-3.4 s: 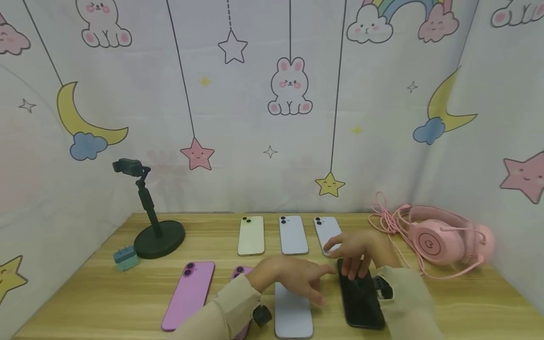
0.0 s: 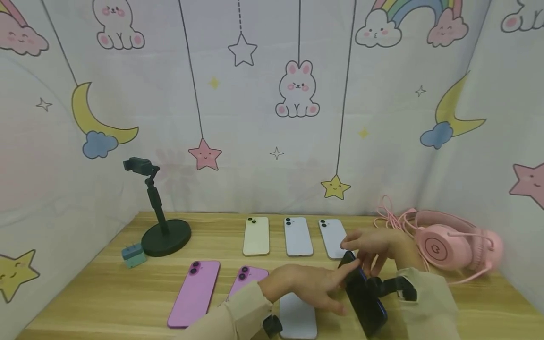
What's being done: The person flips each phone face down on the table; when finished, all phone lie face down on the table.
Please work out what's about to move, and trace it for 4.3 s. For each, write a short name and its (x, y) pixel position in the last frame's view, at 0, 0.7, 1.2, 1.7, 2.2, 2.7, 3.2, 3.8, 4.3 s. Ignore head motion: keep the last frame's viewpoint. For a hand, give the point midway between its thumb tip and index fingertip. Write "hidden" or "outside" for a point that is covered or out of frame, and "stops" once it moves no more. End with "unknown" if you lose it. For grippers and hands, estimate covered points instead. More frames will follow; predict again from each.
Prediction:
blue phone with black screen: (363, 293) (358, 293) (352, 295) (350, 295) (348, 297) (346, 299) (347, 303) stops
left hand: (348, 281) (349, 283) (344, 289) (342, 284) (339, 285) (333, 290) (334, 291) (331, 291) (326, 281)
right hand: (336, 245) (330, 245) (329, 251) (330, 252) (329, 255) (330, 254) (328, 254) (331, 253) (327, 242)

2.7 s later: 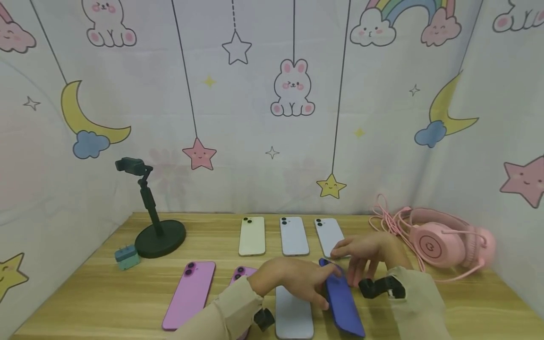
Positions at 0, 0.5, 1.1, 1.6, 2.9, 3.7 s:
left hand: (329, 289) (330, 290) (327, 290) (322, 281) (297, 235) (299, 236)
right hand: (325, 254) (324, 253) (327, 252) (323, 241) (315, 228) (312, 234)

